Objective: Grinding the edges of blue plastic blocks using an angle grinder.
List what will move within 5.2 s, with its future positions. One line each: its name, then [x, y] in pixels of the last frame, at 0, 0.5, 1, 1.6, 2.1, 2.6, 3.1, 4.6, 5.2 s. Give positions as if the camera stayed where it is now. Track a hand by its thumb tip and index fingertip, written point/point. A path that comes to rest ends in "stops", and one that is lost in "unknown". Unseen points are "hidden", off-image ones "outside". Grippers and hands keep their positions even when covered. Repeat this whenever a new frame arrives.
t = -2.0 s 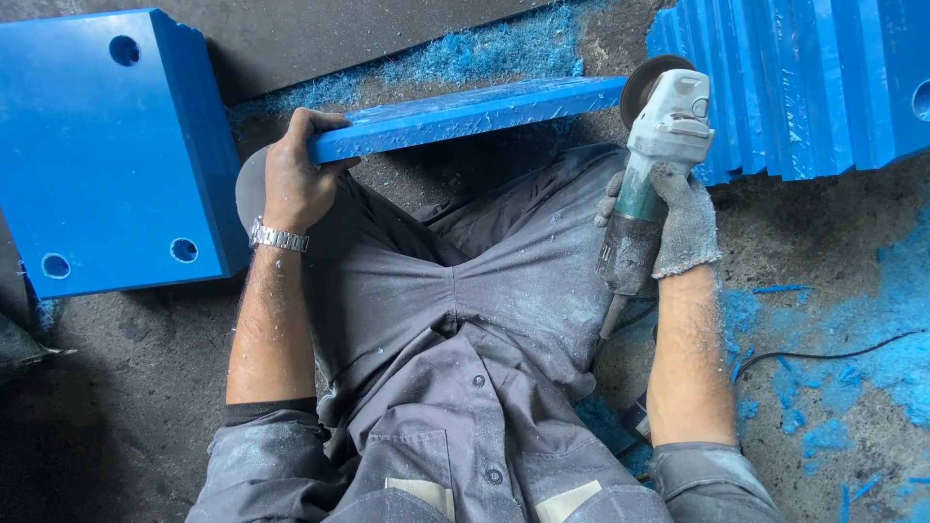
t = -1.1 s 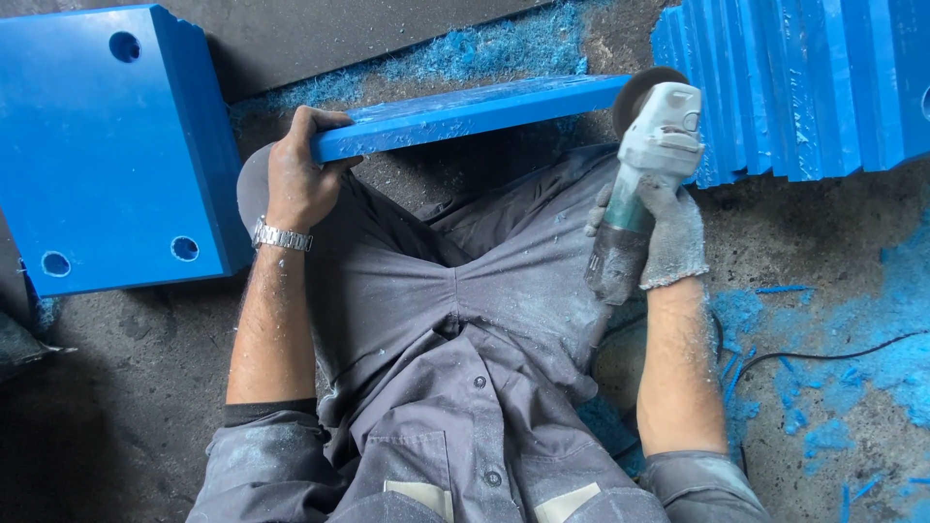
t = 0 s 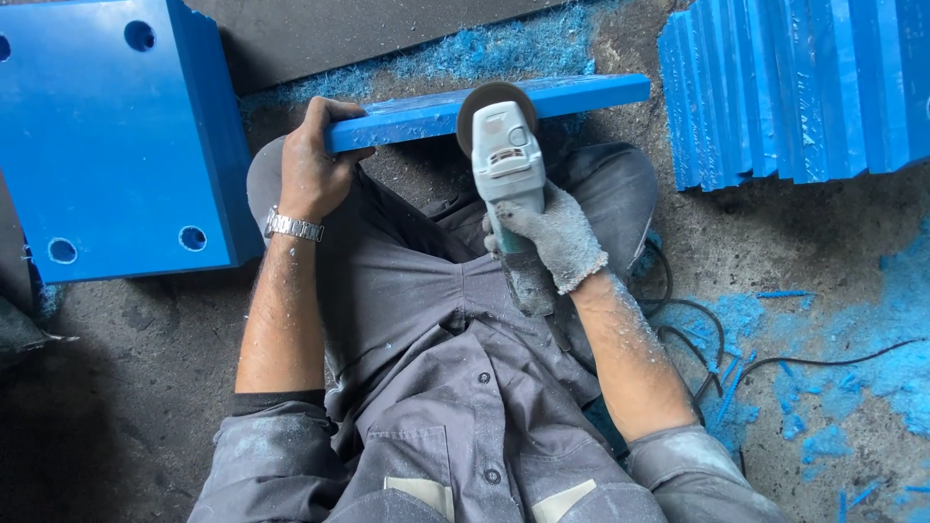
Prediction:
angle grinder: [513, 196] [502, 186] [523, 171] [527, 178] [448, 183] [409, 195] [401, 200] [424, 219] [734, 213]
blue plastic block with holes: [480, 112] [483, 102] [484, 95] [484, 94] [501, 95] [508, 97] [501, 93] [497, 102] [502, 116]
left hand: [372, 148]/[351, 115] [366, 145]/[350, 110] [355, 139]/[341, 103] [362, 133]/[343, 102] [358, 135]/[345, 103] [354, 134]/[352, 104] [350, 132]/[344, 100] [343, 153]/[348, 107] [364, 149]/[354, 106]
right hand: [504, 212]/[503, 191] [493, 187]/[489, 175] [512, 172]/[502, 165] [519, 177]/[505, 168] [436, 191]/[432, 181] [400, 202]/[402, 189] [392, 207]/[397, 194] [420, 207]/[411, 201] [769, 191]/[718, 181]

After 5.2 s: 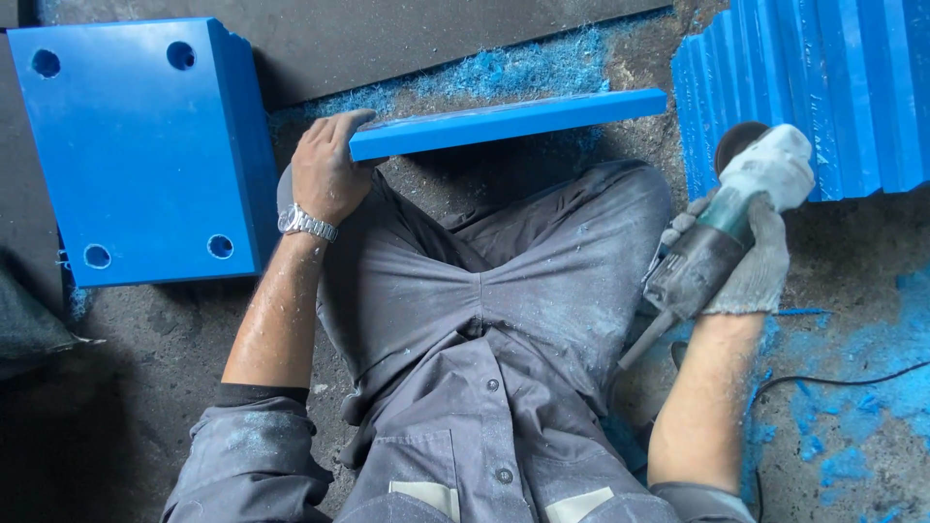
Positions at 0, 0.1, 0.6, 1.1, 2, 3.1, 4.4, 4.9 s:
angle grinder: [731, 218] [732, 233] [728, 273] [739, 274] [689, 197] [673, 186] [632, 193] [634, 186]
blue plastic block with holes: [506, 122] [505, 122] [512, 112] [572, 10] [510, 104] [505, 104] [496, 105] [494, 99]
left hand: [373, 152]/[365, 110] [386, 149]/[368, 102] [598, 111]/[616, 78] outside [457, 150]/[415, 106] [454, 145]/[412, 108] [451, 142]/[407, 106] [443, 131]/[403, 98]
right hand: [764, 195]/[715, 187] [759, 223]/[714, 212] [735, 260]/[697, 236] [765, 284]/[717, 243] [710, 213]/[671, 180] [676, 191]/[650, 170] [634, 201]/[617, 182] [642, 197]/[611, 174]

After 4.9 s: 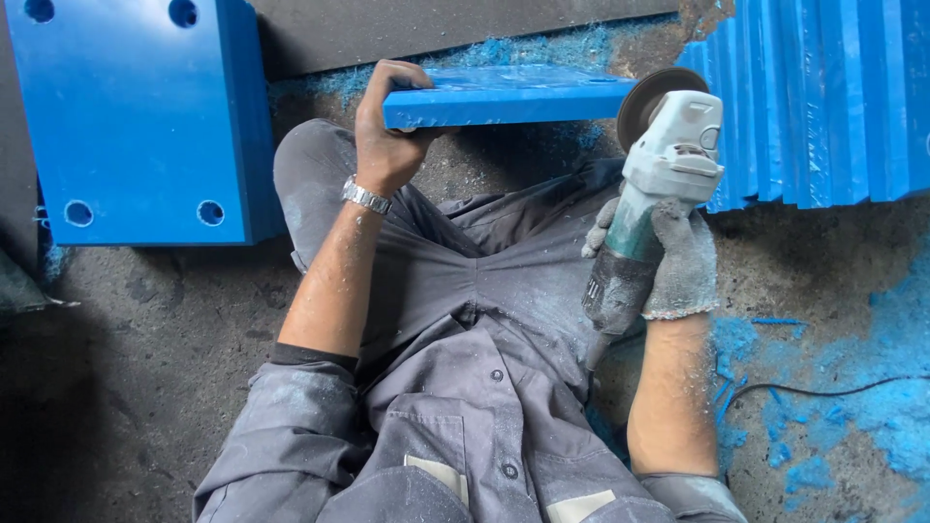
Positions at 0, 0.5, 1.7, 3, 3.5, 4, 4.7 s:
angle grinder: [654, 196] [476, 201] [499, 199] [461, 220] [637, 222] [738, 278] [736, 303]
blue plastic block with holes: [516, 96] [526, 96] [527, 100] [527, 99] [518, 100] [542, 81] [552, 36]
left hand: [459, 125]/[423, 87] [452, 121]/[418, 85] [456, 119]/[423, 84] [461, 127]/[428, 90] [436, 126]/[426, 93] [469, 89]/[455, 52] [563, 10]/outside
right hand: [664, 208]/[629, 183] [465, 223]/[471, 198] [492, 217]/[503, 195] [449, 231]/[445, 214] [655, 206]/[608, 202] [795, 271]/[741, 248] [760, 303]/[729, 267]

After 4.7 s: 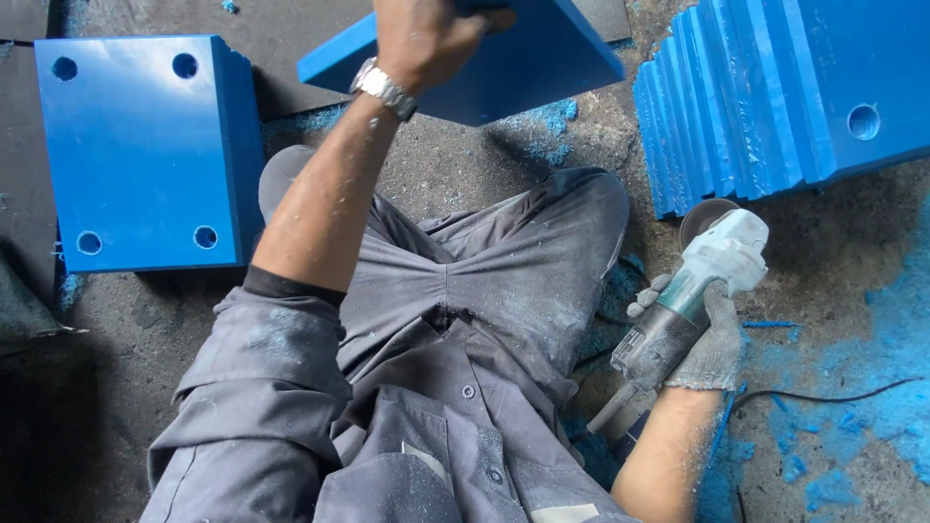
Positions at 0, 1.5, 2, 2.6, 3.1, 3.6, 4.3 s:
angle grinder: [695, 288] [670, 288] [717, 296] [719, 277] [709, 251] stops
blue plastic block with holes: [487, 55] [490, 108] [494, 113] [507, 115] [498, 125] [483, 140] [433, 104]
left hand: [492, 31]/[480, 9] [447, 124]/[405, 105] [518, 114]/[484, 101] [524, 117]/[491, 101] [507, 142]/[499, 108] [447, 167]/[424, 135] [333, 91]/[309, 99]
right hand: [711, 283]/[684, 254] [668, 311]/[642, 258] [695, 289]/[746, 297] [685, 289]/[751, 284] [647, 215]/[677, 208] [578, 125]/[571, 126] [545, 145]/[533, 119]

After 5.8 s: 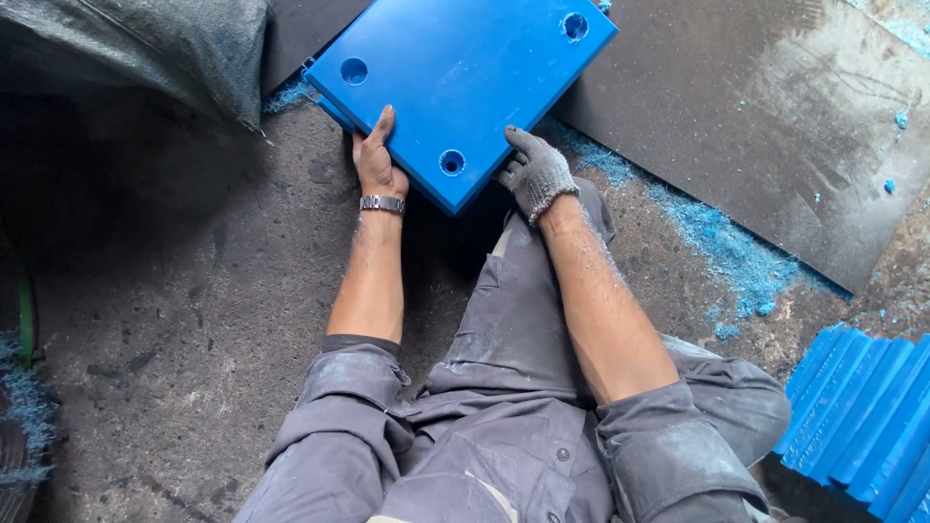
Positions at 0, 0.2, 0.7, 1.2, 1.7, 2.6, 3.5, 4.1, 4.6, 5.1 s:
blue plastic block with holes: [462, 65] [460, 68] [465, 74] [472, 75] [511, 74] [620, 146] stops
blue plastic block with holes: hidden hidden hidden hidden hidden outside [867, 471] [798, 349] [834, 394] [833, 382]
left hand: [392, 114]/[369, 106] [390, 115]/[369, 107] [375, 124]/[335, 119] [421, 133]/[389, 154] [451, 163]/[408, 154] outside [769, 408]/[743, 342] [725, 312]/[702, 259] [798, 381]/[844, 377] [806, 376]/[835, 371]
right hand: [513, 132]/[511, 129] [511, 131]/[506, 128] [510, 141]/[520, 133] [519, 129]/[519, 127] [622, 233]/[630, 204] outside outside [889, 435]/[874, 415] outside outside

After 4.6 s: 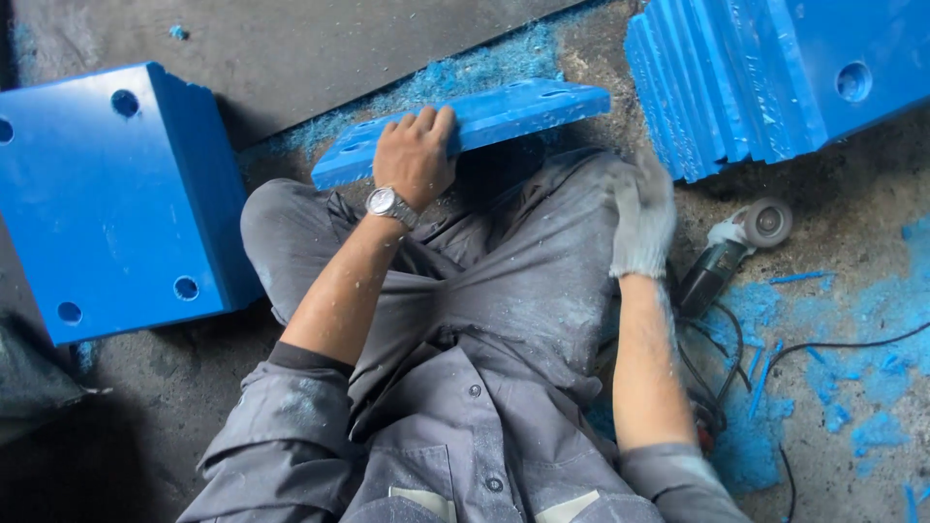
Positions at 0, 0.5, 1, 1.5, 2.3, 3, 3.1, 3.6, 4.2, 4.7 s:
angle grinder: [731, 247] [740, 206] [715, 268] [689, 233] [627, 146] [572, 151] [554, 154] [563, 160] [635, 149] [525, 159]
blue plastic block with holes: [465, 128] [453, 124] [443, 118] [446, 121] [455, 114] stops
left hand: [445, 151]/[445, 116] [440, 144]/[432, 124] [427, 134]/[421, 116] [437, 136]/[423, 109] [439, 134]/[419, 110] [438, 133]/[418, 109] [438, 132]/[418, 108] [439, 131]/[419, 109] [438, 129]/[419, 110] [434, 132]/[414, 102]
right hand: [625, 175]/[643, 151] [684, 227]/[729, 238] [688, 275]/[695, 266] [686, 272]/[660, 224] [623, 157]/[620, 144] [569, 167]/[577, 149] [556, 172]/[565, 149] [564, 177]/[573, 161] [635, 160]/[634, 143] [541, 169]/[544, 155]

